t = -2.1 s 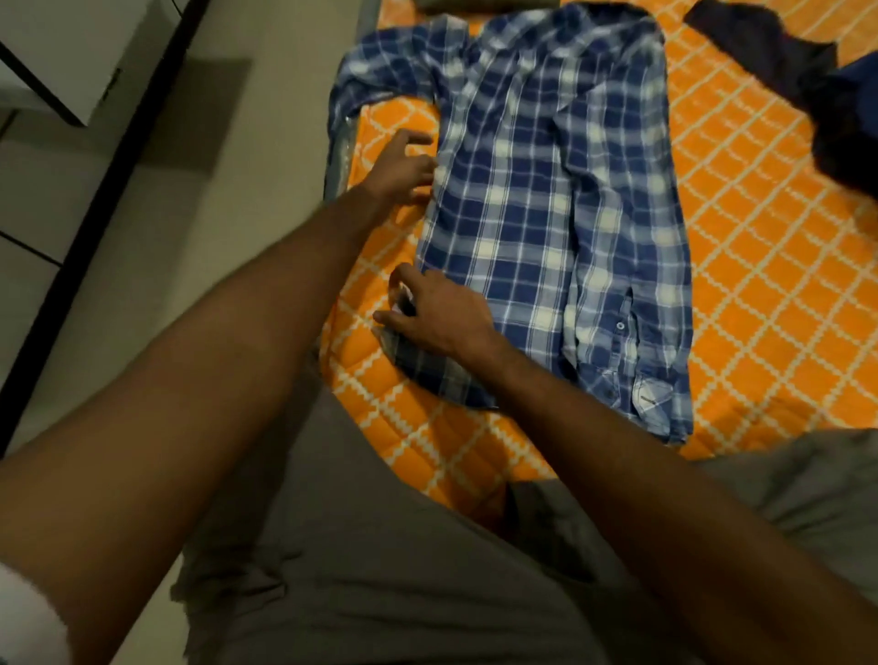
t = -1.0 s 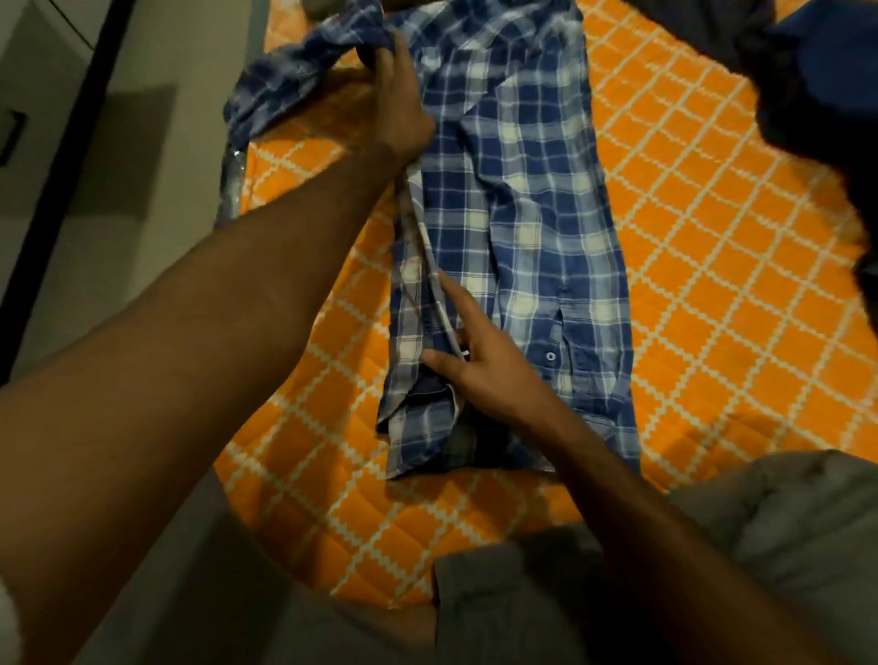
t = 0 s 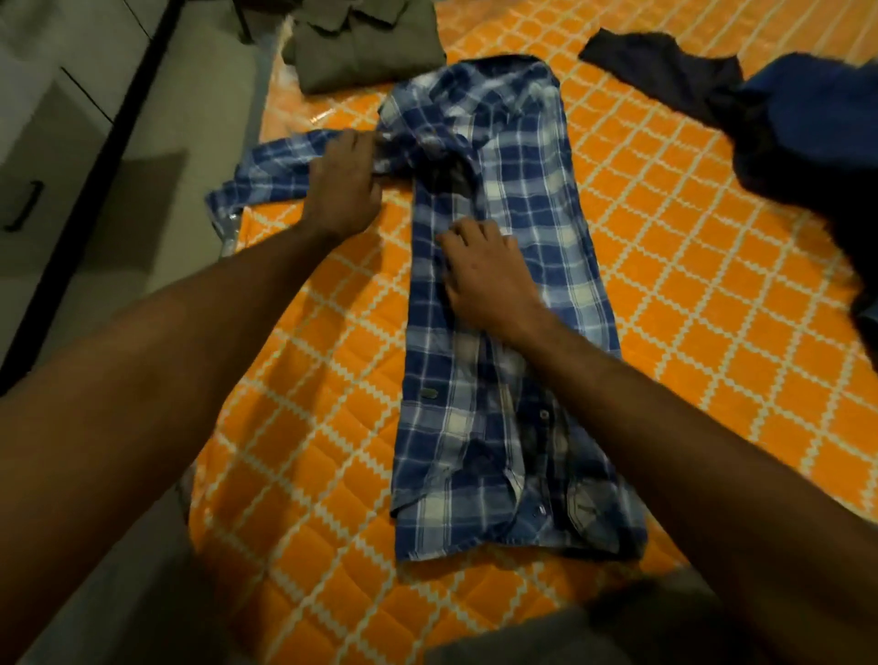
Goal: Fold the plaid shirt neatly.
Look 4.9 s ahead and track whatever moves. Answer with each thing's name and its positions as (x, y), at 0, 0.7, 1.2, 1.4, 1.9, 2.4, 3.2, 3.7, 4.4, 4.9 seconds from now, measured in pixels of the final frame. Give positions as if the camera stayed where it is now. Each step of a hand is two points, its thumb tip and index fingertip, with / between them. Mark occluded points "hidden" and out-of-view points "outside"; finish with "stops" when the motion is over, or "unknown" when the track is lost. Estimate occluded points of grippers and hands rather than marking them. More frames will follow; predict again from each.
blue plaid shirt: (501, 295) (498, 278) (495, 281) (497, 277) (503, 292) (498, 298) (499, 302) (502, 329) (499, 310) (512, 303)
left hand: (371, 180)/(371, 146) (331, 169)/(312, 164) (474, 194)/(458, 231) (444, 211)/(445, 226) (449, 173)/(455, 197) (425, 304)/(428, 329) (392, 355)/(426, 367) (427, 428)/(428, 387) (418, 350)/(409, 331) (491, 270)/(470, 280)
right hand: (451, 273)/(449, 245) (423, 196)/(437, 180) (472, 212)/(456, 224) (511, 217)/(453, 253) (481, 279)/(458, 292) (456, 334)/(434, 357) (478, 416)/(495, 408) (479, 470)/(486, 441) (494, 446)/(518, 438) (474, 351)/(500, 359)

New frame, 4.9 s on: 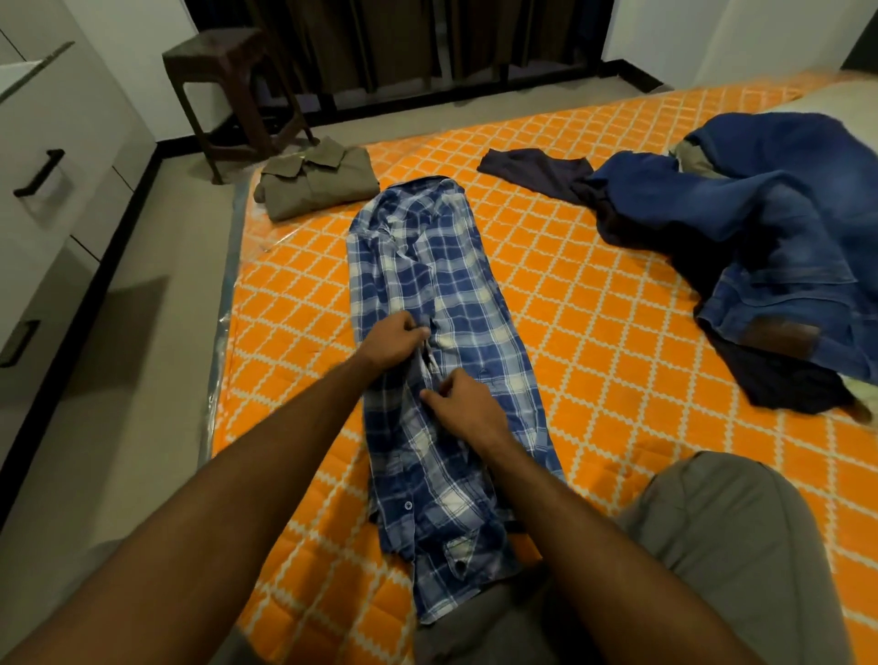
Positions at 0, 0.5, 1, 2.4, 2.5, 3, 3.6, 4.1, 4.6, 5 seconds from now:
blue plaid shirt: (446, 350) (447, 353) (438, 357) (427, 345) (428, 344) (431, 344) (422, 294) (408, 289) (411, 288) (415, 287)
left hand: (428, 328)/(413, 338) (440, 368)/(434, 330) (435, 469)/(445, 406) (393, 460)/(371, 427) (391, 470)/(372, 418) (361, 371)/(365, 356) (368, 226)/(351, 230) (353, 194)/(336, 190) (348, 234)/(357, 217) (366, 218)/(368, 208)
right hand: (421, 389)/(444, 393) (449, 435)/(459, 421) (459, 530)/(455, 515) (458, 443)/(466, 431) (461, 437)/(467, 410) (402, 416)/(406, 398) (401, 234)/(390, 222) (376, 240)/(357, 224) (362, 249)/(371, 242) (393, 223)/(396, 228)

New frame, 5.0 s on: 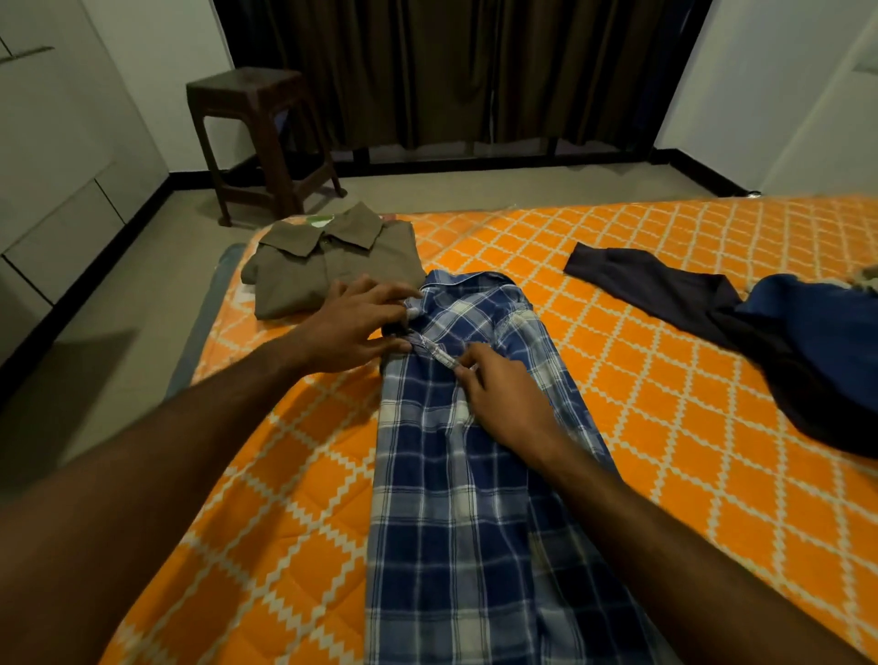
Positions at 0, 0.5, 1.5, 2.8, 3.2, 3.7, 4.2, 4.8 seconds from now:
blue plaid shirt: (480, 480) (481, 478) (533, 630) outside outside outside outside outside
left hand: (409, 348)/(413, 324) (414, 326)/(391, 313) (404, 625)/(398, 613) outside outside outside outside outside
right hand: (456, 363)/(458, 370) (482, 375)/(484, 362) outside outside outside unknown

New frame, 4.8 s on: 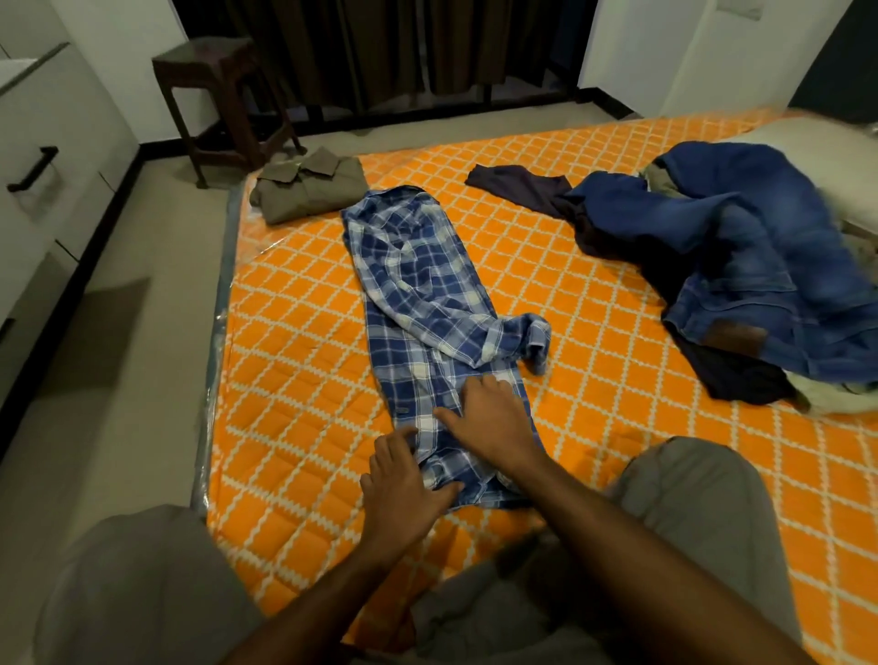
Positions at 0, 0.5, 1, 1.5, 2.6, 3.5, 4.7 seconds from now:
left hand: (463, 482)/(416, 431) (459, 479)/(419, 434) (467, 459)/(408, 415) (461, 420)/(382, 401) (387, 510)/(394, 473) (357, 465)/(342, 454) (434, 431)/(436, 387)
right hand: (433, 409)/(464, 404) (428, 417)/(453, 402) (444, 376)/(460, 376) (387, 351)/(386, 344) (435, 440)/(431, 418) (381, 403)/(367, 394) (520, 359)/(504, 312)

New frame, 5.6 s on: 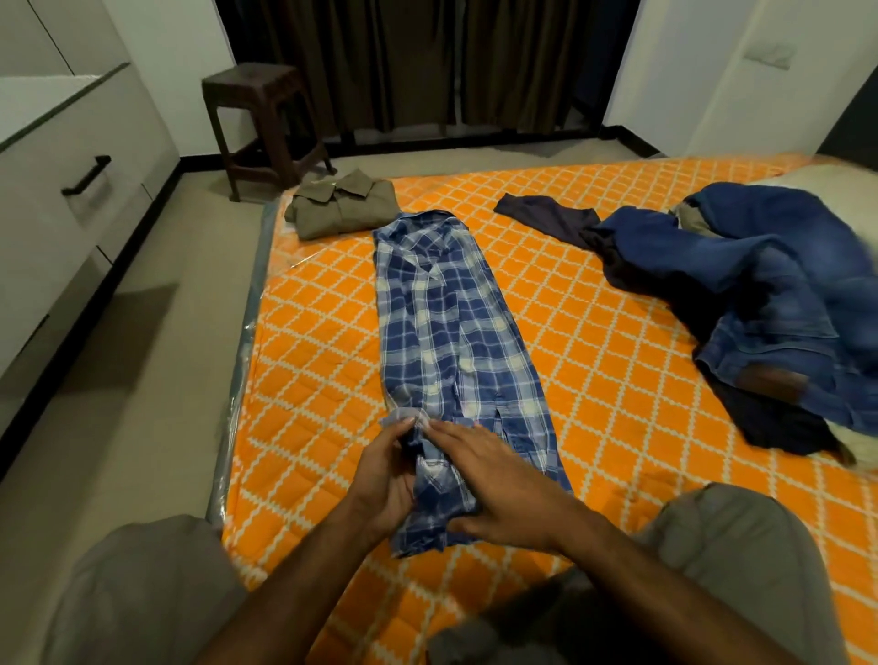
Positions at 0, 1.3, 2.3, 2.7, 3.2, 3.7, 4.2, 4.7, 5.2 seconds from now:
left hand: (418, 419)/(441, 420) (433, 471)/(423, 453) (414, 487)/(425, 447) (441, 475)/(451, 437) (426, 481)/(442, 477) (419, 479)/(434, 471) (428, 479)/(433, 473) (442, 550)/(439, 538) (441, 541)/(446, 481)
right hand: (443, 521)/(428, 422) (453, 494)/(412, 472) (455, 406)/(451, 429) (479, 405)/(475, 357) (468, 463)/(475, 473) (456, 470)/(453, 476) (465, 469)/(459, 465) (498, 528)/(492, 520) (490, 456)/(478, 442)

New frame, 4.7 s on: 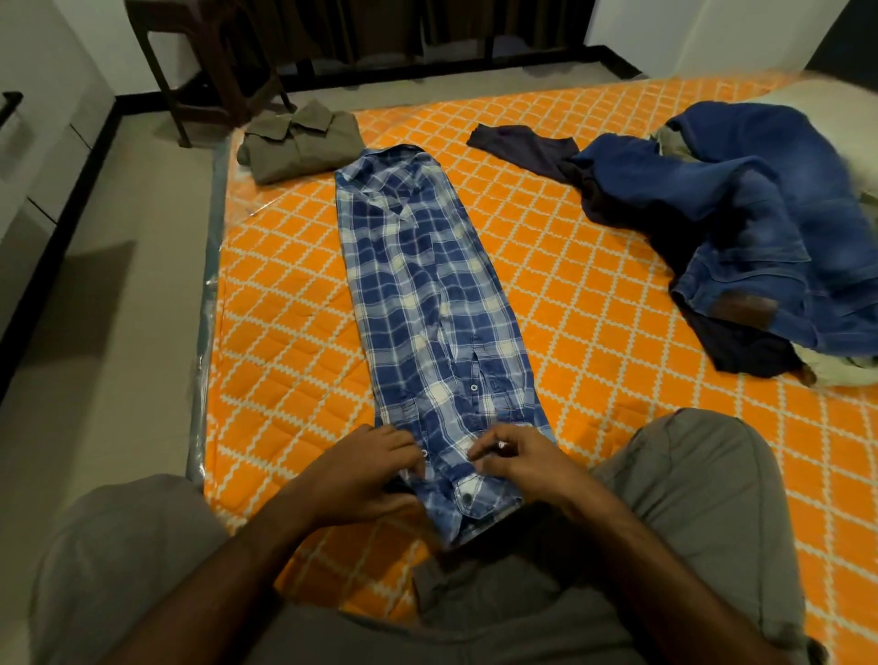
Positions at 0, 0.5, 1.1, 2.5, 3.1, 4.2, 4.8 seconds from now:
blue plaid shirt: (432, 308) (433, 307) (432, 305) (437, 333) (426, 304) (436, 366) (418, 332)
left hand: (423, 489)/(419, 477) (421, 480)/(424, 424) (436, 485)/(431, 399) (416, 369)/(434, 360) (414, 339)/(418, 308) (379, 393)/(378, 396) (379, 319)/(334, 316)
right hand: (477, 464)/(471, 457) (466, 397)/(455, 384) (481, 476)/(463, 397) (496, 372)/(472, 374) (463, 309)/(454, 283) (515, 385)/(488, 389) (405, 349)/(419, 305)

